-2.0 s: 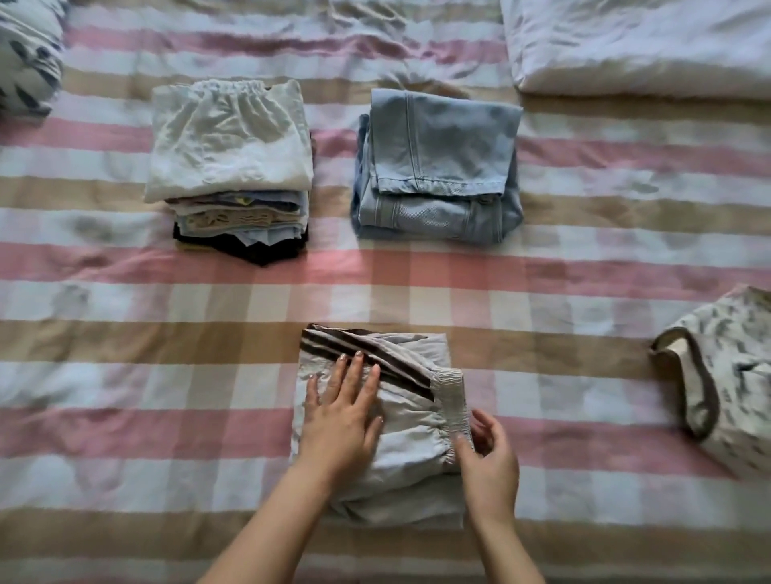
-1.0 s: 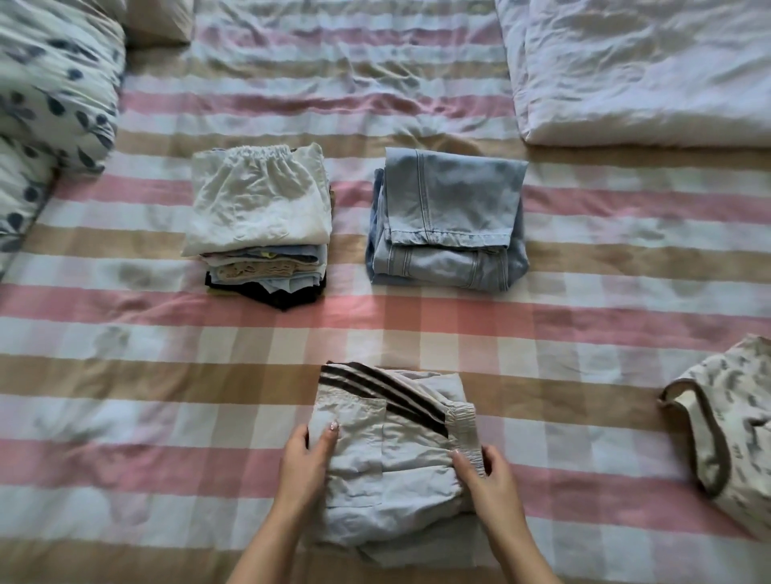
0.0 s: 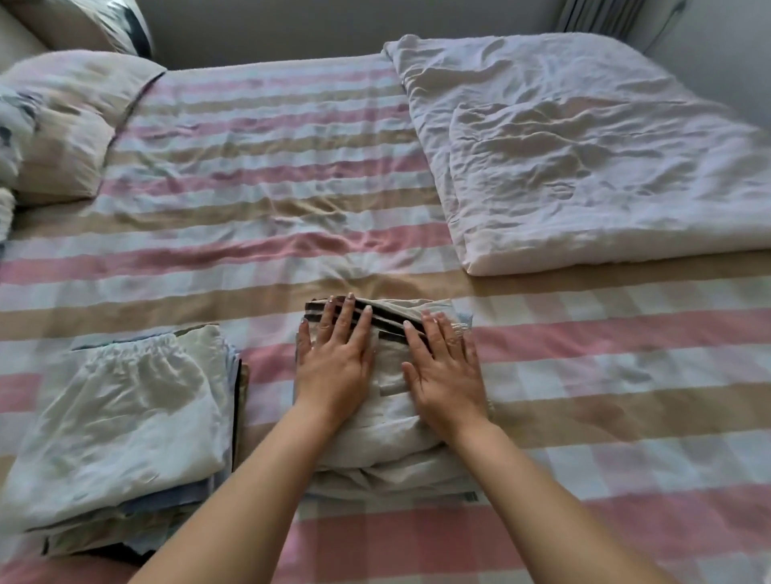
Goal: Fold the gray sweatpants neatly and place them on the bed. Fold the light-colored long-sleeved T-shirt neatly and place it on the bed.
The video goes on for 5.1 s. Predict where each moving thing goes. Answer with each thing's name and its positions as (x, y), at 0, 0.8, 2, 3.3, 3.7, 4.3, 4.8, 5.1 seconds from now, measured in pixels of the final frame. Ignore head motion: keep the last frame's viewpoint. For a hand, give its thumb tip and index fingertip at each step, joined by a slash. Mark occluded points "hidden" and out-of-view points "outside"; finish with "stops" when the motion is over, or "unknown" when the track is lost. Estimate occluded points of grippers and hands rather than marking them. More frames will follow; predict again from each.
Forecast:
left hand: (375, 336)/(368, 299) (400, 419)/(367, 353) outside outside outside outside outside outside
right hand: (404, 358)/(405, 316) (410, 414)/(438, 364) outside outside outside outside outside outside

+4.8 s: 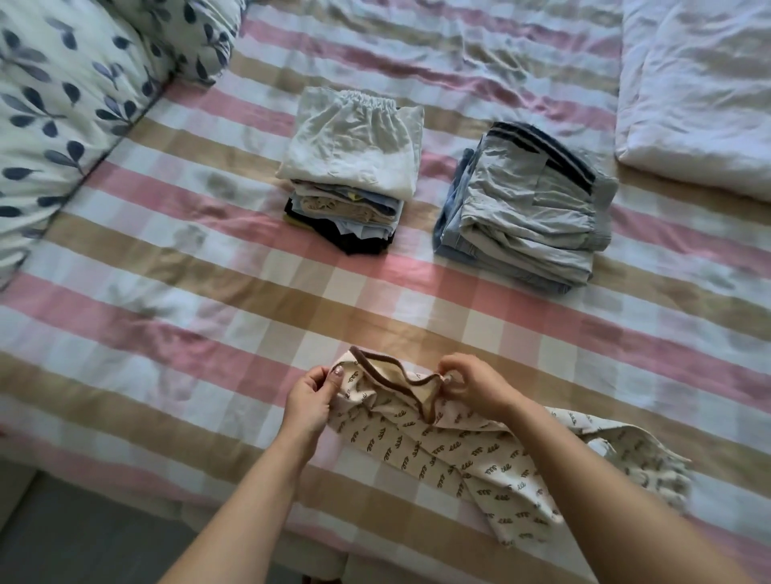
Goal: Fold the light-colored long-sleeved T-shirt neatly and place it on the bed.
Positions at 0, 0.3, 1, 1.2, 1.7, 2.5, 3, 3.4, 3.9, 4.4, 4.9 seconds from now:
cream patterned long-sleeved T-shirt: (464, 455) (492, 442) hidden hidden outside (460, 412) (471, 423) (452, 417) (476, 439) (461, 427) (521, 426)
left hand: (341, 369)/(346, 380) (359, 319)/(378, 334) unknown
right hand: (434, 387)/(433, 384) (593, 352)/(606, 360) unknown

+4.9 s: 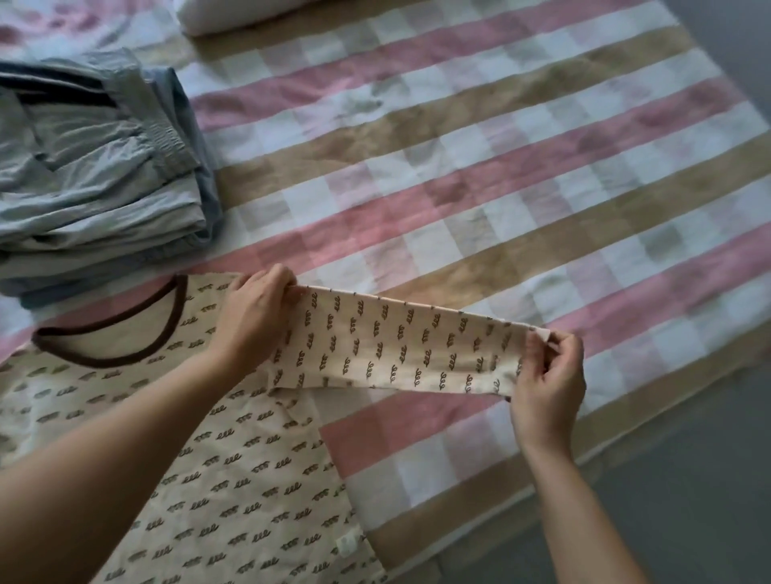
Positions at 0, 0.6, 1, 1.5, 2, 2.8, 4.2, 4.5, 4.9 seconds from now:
cream patterned long-sleeved T-shirt: (181, 476) (169, 472) (156, 506) (118, 526) (29, 572) (47, 544) (134, 471) (132, 468) (131, 439)
left hand: (294, 281)/(288, 294) (285, 284)/(279, 269) outside outside outside outside (47, 428)/(44, 377) (52, 425)/(46, 370) (325, 368)/(320, 333)
right hand: (531, 329)/(532, 336) (508, 315)/(515, 302) (203, 410)/(199, 403) outside outside outside (238, 355)/(225, 314) (188, 388)/(197, 334) (397, 326)/(407, 309)

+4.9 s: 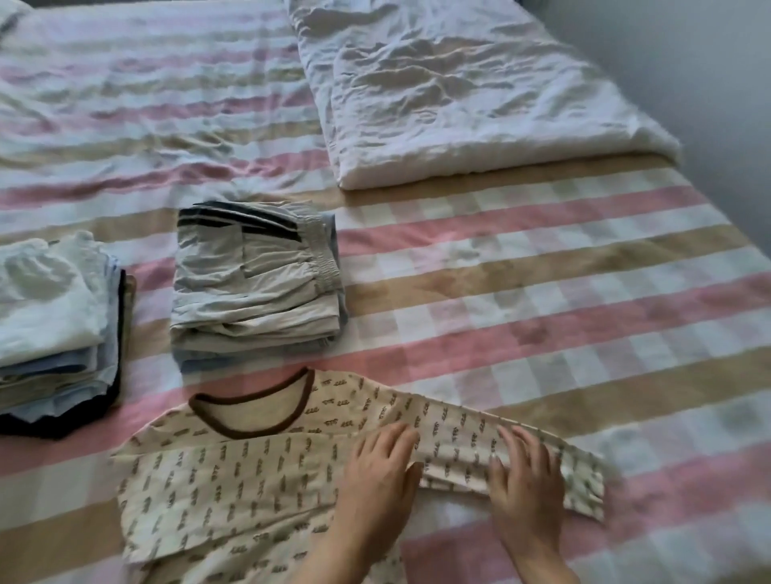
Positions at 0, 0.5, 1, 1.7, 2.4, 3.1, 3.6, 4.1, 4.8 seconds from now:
cream patterned long-sleeved T-shirt: (259, 512) (320, 461) (301, 509) (247, 534) (268, 543) (273, 569) (262, 574) (268, 518) (260, 484)
left hand: (425, 480)/(425, 445) (555, 462)/(563, 443) (545, 444)/(553, 455) (125, 471)/(154, 460) (206, 494)/(195, 449) outside outside outside (104, 460)/(121, 464)
right hand: (497, 455)/(498, 437) (574, 483)/(595, 470) (549, 471)/(527, 445) (344, 455)/(340, 427) (313, 447)/(334, 403) outside outside outside/(412, 538) (354, 391)/(353, 405)

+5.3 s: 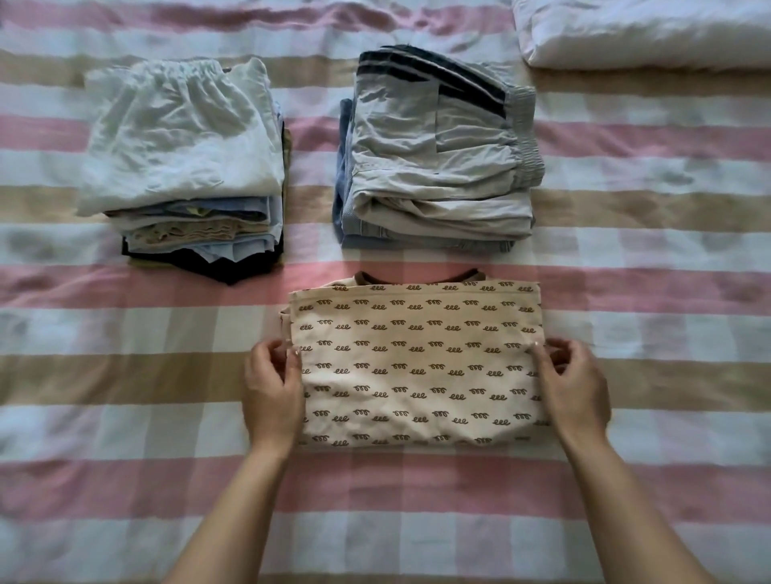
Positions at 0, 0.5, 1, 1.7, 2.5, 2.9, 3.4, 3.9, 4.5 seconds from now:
cream patterned long-sleeved T-shirt: (416, 361) (419, 390) (410, 394) (415, 394) (348, 392) (356, 392) (356, 397) (442, 125) (441, 139)
left hand: (289, 346)/(282, 343) (297, 430)/(287, 432) (502, 372)/(488, 359) (510, 330)/(513, 332) (303, 354)/(306, 327) (347, 367)/(325, 326) (318, 362)/(317, 377) (392, 46)/(382, 88) (445, 82)/(449, 30)
right hand: (536, 339)/(543, 342) (534, 445)/(544, 470) (557, 454)/(554, 458) (522, 478)/(546, 487) (335, 454)/(331, 420) (368, 385)/(395, 338) (388, 365)/(390, 371) (506, 75)/(499, 86) (449, 92)/(455, 42)

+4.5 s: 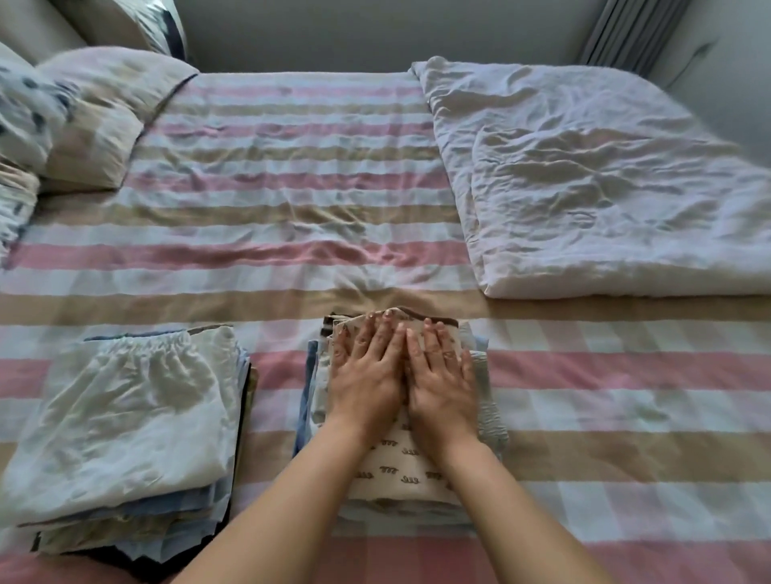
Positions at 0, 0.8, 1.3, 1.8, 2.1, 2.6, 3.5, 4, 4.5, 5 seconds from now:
gray sweatpants with dark stripes: (482, 403) (482, 403) (473, 381) (486, 475) outside hidden hidden hidden hidden hidden
cream patterned long-sleeved T-shirt: (400, 409) (397, 408) (394, 409) (388, 495) (386, 583) hidden hidden hidden hidden hidden
folded light blue jeans: (306, 397) (306, 397) (311, 379) (297, 434) (286, 483) (234, 577) hidden hidden hidden outside
left hand: (402, 353)/(403, 310) (342, 374)/(311, 354) (352, 384)/(320, 412) (349, 480)/(343, 463) (355, 576)/(325, 520) unknown
right hand: (406, 363)/(409, 320) (449, 387)/(493, 368) (441, 400)/(450, 413) (441, 482)/(448, 476) (438, 578)/(451, 552) unknown

